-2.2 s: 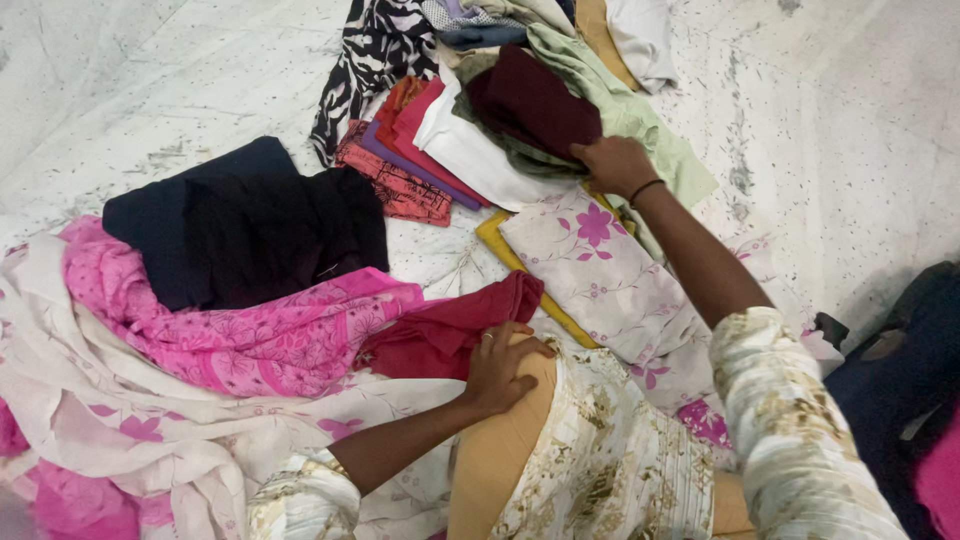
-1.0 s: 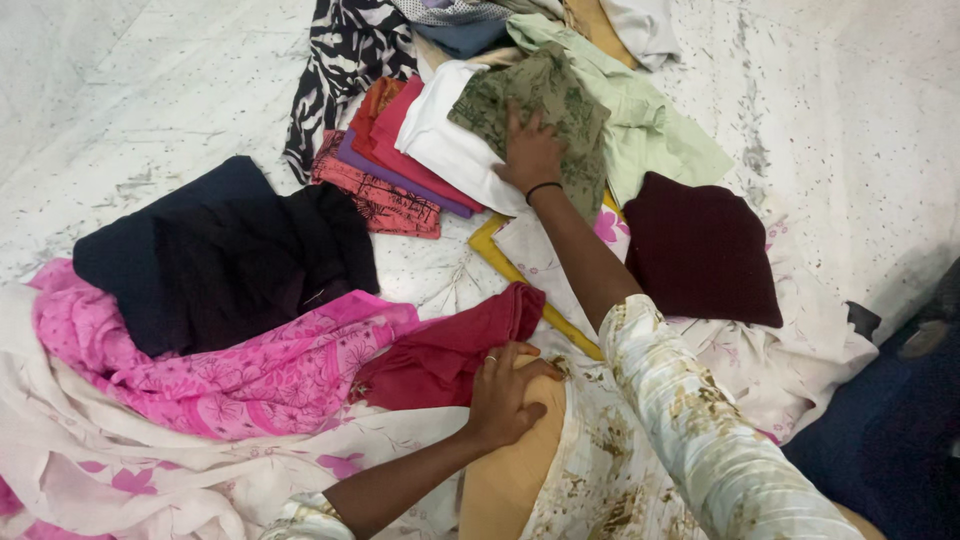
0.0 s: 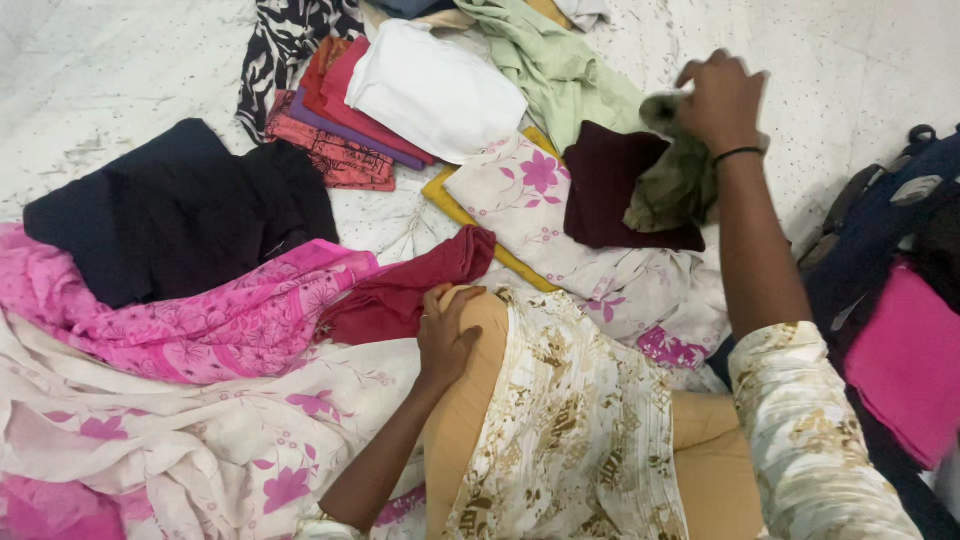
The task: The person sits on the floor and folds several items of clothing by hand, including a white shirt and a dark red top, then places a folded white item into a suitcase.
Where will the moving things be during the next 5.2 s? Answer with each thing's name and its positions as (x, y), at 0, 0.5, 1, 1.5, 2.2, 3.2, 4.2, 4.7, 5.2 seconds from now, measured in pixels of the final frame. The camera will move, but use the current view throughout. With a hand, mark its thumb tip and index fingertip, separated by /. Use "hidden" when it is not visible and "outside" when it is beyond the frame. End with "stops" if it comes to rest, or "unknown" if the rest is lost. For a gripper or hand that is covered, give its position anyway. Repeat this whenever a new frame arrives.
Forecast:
olive green patterned garment: (678, 172) (705, 194) stops
white printed T-shirt: (435, 90) (435, 90) (415, 51) (403, 48) (410, 80) (537, 488) (576, 520) (557, 516) (509, 517)
left hand: (478, 332)/(476, 291) (489, 319)/(488, 279) (488, 316)/(488, 278) (489, 321)/(489, 281) (485, 336)/(485, 297) (433, 482)/(421, 426) (445, 510)/(428, 443) (451, 521)/(428, 450) (427, 509)/(424, 449)
right hand: (694, 102)/(685, 86) (523, 128)/(527, 129) (504, 114)/(530, 93) (514, 101)/(520, 101) (506, 116)/(506, 100) (678, 466)/(651, 466) (642, 502)/(623, 457) outside/(493, 496) outside

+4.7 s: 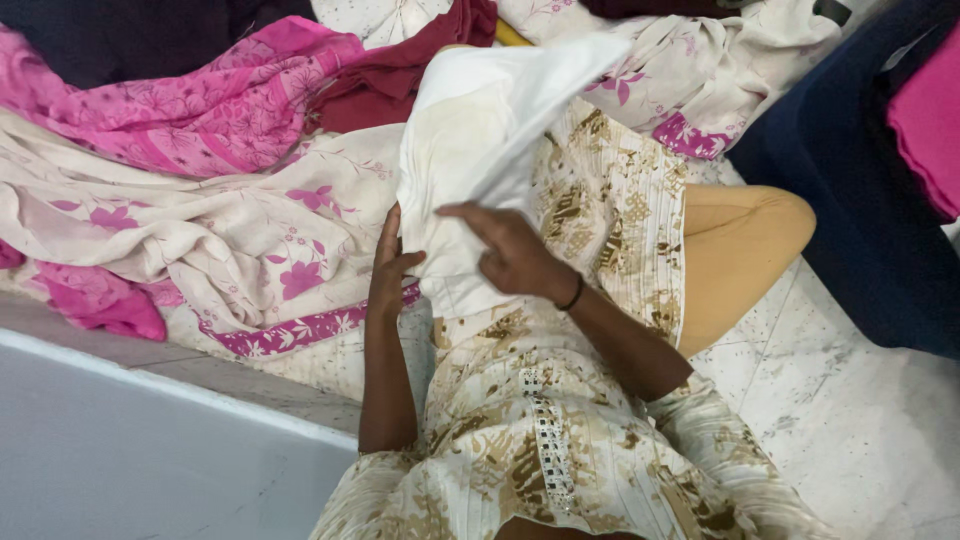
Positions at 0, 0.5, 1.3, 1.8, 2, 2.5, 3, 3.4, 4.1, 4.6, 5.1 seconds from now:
white printed T-shirt: (477, 168) (440, 177) (436, 168) (486, 132) (476, 127) (492, 128) (492, 136) (484, 139) (487, 147) (486, 166) (477, 129)
left hand: (421, 256)/(399, 202) (396, 242)/(394, 200) (418, 241)/(403, 160) (425, 160)/(437, 84) (474, 188)/(459, 113) (439, 181)/(409, 129) (454, 179)/(436, 107) (442, 192)/(417, 129) (417, 230)/(404, 169) (342, 190)/(336, 164) (380, 152)/(365, 93)
right hand: (489, 250)/(445, 209) (452, 308)/(413, 276) (469, 113)/(481, 82) (580, 210)/(581, 203) (504, 154)/(499, 104) (613, 135)/(616, 126) (491, 145)/(494, 73) (528, 140)/(531, 82) (549, 212)/(551, 160) (631, 107)/(642, 99) (576, 101)/(572, 53)

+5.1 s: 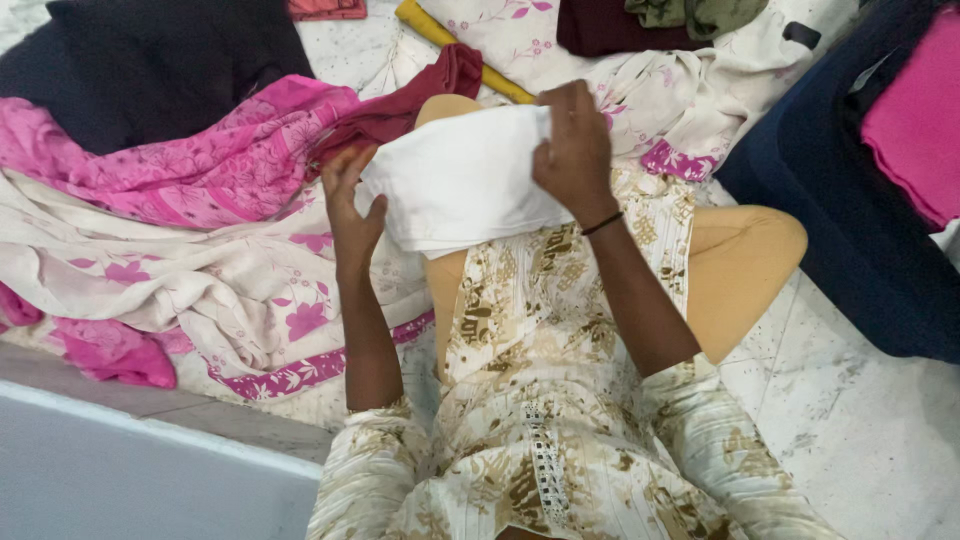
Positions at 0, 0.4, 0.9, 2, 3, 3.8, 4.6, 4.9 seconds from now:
white printed T-shirt: (468, 177) (486, 174) (479, 174) (477, 176) (476, 178) (482, 192) (476, 158) (480, 203)
left hand: (385, 203)/(370, 154) (436, 207)/(418, 167) (397, 217)/(393, 167) (476, 199)/(455, 149) (435, 211)/(412, 163) (403, 193)/(398, 136) (356, 238)/(392, 211) (393, 272)/(414, 234)
right hand: (554, 147)/(545, 106) (474, 213)/(453, 160) (622, 156)/(627, 135) (468, 189)/(462, 130) (552, 177)/(548, 144) (547, 152)/(531, 112) (613, 177)/(599, 167) (585, 207)/(574, 193)

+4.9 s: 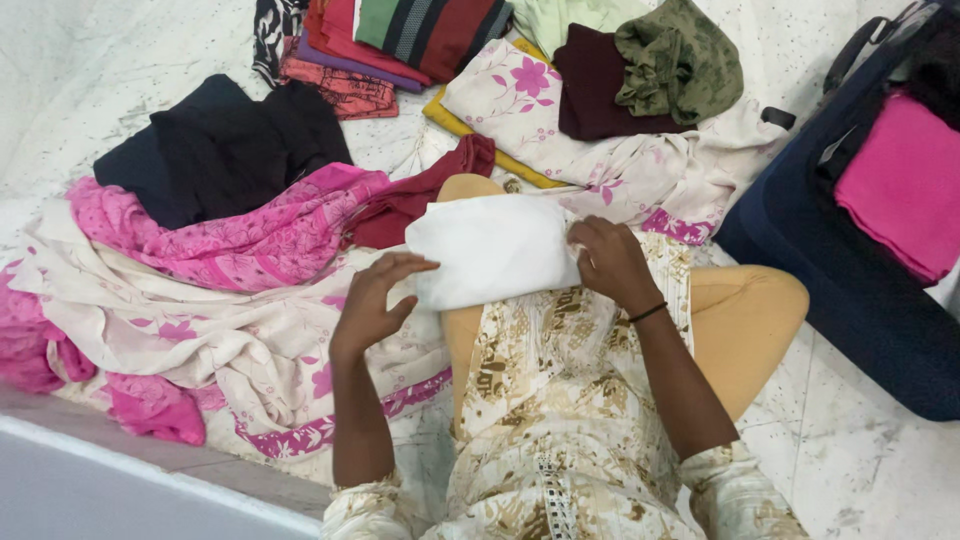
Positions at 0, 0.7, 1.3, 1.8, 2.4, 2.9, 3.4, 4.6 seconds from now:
left hand: (414, 310)/(435, 276) (467, 271)/(447, 234) (434, 282)/(413, 230) (461, 251)/(452, 200) (458, 267)/(444, 226) (446, 272)/(434, 233) (450, 250)/(428, 202) (462, 271)/(449, 230)
right hand: (586, 253)/(576, 240) (494, 257)/(494, 210) (536, 251)/(537, 216) (467, 248)/(468, 195) (471, 259)/(474, 205) (508, 268)/(516, 222) (513, 244)/(511, 198) (502, 273)/(497, 229)

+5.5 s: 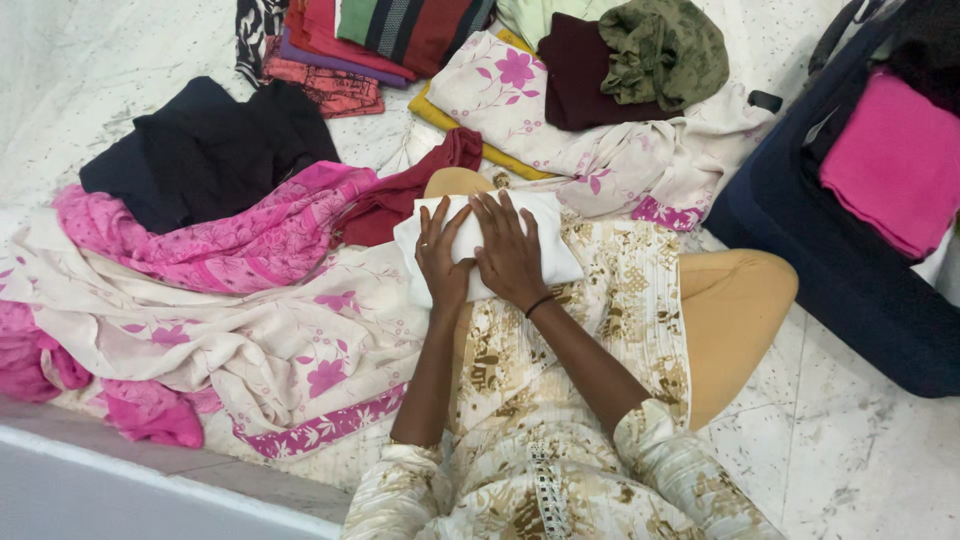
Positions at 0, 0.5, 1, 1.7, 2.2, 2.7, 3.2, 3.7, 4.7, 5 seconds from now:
left hand: (470, 257)/(465, 207) (478, 271)/(463, 226) (476, 273)/(460, 229) (437, 266)/(419, 216) (480, 271)/(469, 223) (469, 276)/(446, 232) (425, 286)/(413, 245) (485, 248)/(471, 194) (454, 279)/(438, 239) (442, 300)/(421, 253)
right hand: (477, 253)/(477, 198) (492, 258)/(493, 209) (514, 270)/(514, 225) (557, 240)/(541, 203) (489, 258)/(488, 205) (500, 264)/(501, 217) (552, 257)/(561, 221) (489, 241)/(498, 187) (514, 267)/(515, 224) (528, 291)/(525, 237)

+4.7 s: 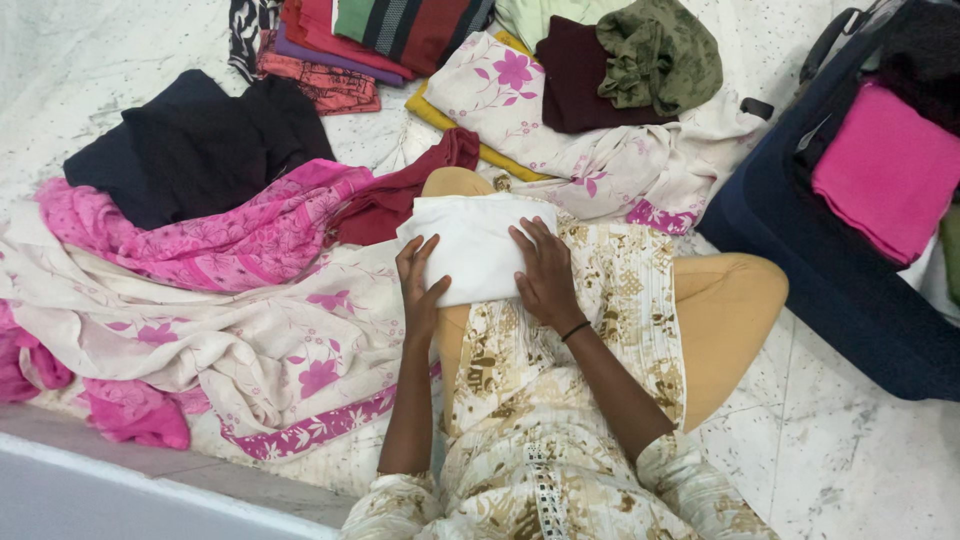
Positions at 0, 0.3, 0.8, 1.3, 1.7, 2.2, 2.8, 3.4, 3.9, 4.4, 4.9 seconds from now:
white printed T-shirt: (477, 247) (475, 248) (472, 251) (470, 269) (480, 261) (477, 243) (476, 246) (471, 246) (470, 247) (471, 249) (476, 254)
left hand: (452, 282)/(436, 241) (440, 303)/(418, 255) (428, 313)/(409, 265) (407, 309)/(403, 296) (386, 238)/(380, 213) (466, 258)/(451, 213) (451, 274)/(439, 243) (457, 246)/(446, 196) (463, 263)/(449, 217) (460, 266)/(448, 221) (459, 269)/(448, 228)
right hand: (514, 271)/(516, 227) (527, 294)/(525, 240) (535, 297)/(527, 260) (566, 280)/(563, 267) (540, 206)/(548, 183) (471, 247)/(470, 196) (506, 267)/(504, 224) (492, 231)/(494, 182) (472, 253)/(475, 204) (478, 257)/(480, 211) (512, 262)/(498, 246)

